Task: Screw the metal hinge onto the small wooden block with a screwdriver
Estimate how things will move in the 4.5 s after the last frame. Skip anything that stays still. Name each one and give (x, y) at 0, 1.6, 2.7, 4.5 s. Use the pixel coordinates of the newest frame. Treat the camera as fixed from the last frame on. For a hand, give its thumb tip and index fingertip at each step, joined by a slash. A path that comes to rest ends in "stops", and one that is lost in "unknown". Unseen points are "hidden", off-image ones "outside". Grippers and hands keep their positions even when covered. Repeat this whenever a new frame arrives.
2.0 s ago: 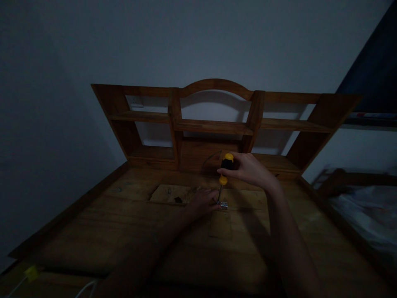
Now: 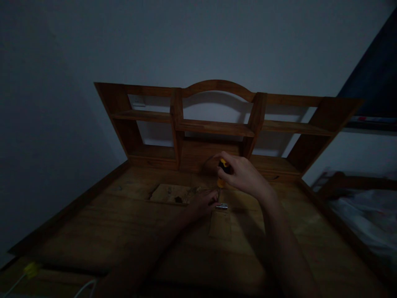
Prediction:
left hand: (220, 203)/(217, 202) (202, 179)/(211, 177) (221, 206)/(221, 203) unknown
right hand: (220, 169)/(215, 160) (221, 163)/(222, 160) (220, 161)/(220, 153) (221, 165)/(216, 149)

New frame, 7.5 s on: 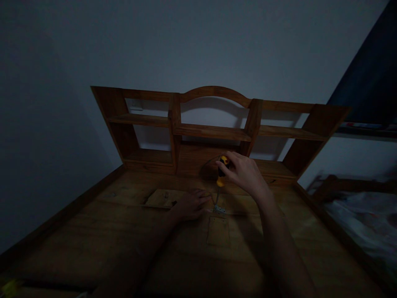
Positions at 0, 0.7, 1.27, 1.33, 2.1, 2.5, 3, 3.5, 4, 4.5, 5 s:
left hand: (209, 212)/(212, 198) (210, 212)/(214, 198) (220, 217)/(217, 195) (220, 216)/(217, 195) (214, 216)/(212, 192) (214, 216)/(211, 191) (215, 215)/(211, 194) stops
right hand: (221, 163)/(222, 159) (224, 165)/(219, 155) (223, 167)/(218, 158) (223, 167)/(217, 158) (222, 169)/(220, 160) (227, 173)/(221, 162) (221, 169)/(224, 162) (218, 170)/(223, 167) (219, 167)/(223, 165) stops

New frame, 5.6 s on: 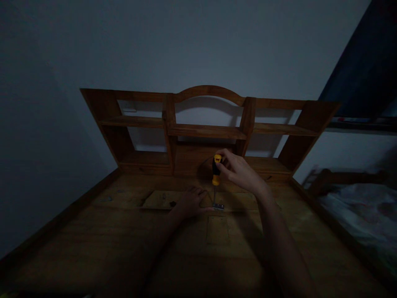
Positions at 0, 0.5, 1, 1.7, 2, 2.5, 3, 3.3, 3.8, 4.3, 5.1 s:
right hand: (219, 164)/(216, 158) (216, 162)/(220, 154) (217, 167)/(215, 158) (212, 165)/(215, 161) (214, 167)/(210, 154) (215, 168)/(211, 154) (215, 166)/(213, 156) (214, 165)/(220, 162) (212, 166)/(220, 163) (211, 170)/(217, 163) (217, 167)/(214, 159)

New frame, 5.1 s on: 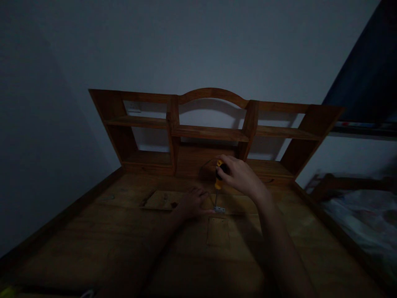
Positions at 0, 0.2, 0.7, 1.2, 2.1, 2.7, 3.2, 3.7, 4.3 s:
right hand: (219, 168)/(217, 161) (215, 169)/(218, 163) (214, 169)/(218, 166) (219, 168)/(223, 167) (214, 171)/(218, 165) (216, 171)/(214, 165) (215, 170)/(215, 163) (220, 171)/(214, 156) (219, 170)/(214, 158)

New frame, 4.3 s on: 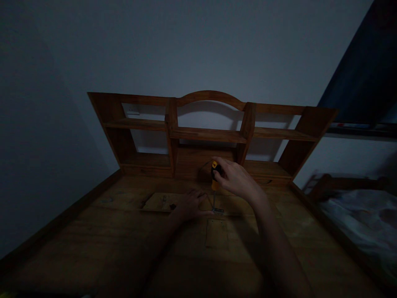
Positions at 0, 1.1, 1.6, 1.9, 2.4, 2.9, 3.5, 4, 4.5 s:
right hand: (216, 172)/(212, 159) (217, 170)/(215, 162) (216, 171)/(216, 164) (218, 172)/(213, 160) (215, 172)/(215, 164) (213, 171)/(218, 167) (215, 171)/(217, 167) (213, 172)/(215, 165) (216, 173)/(213, 161)

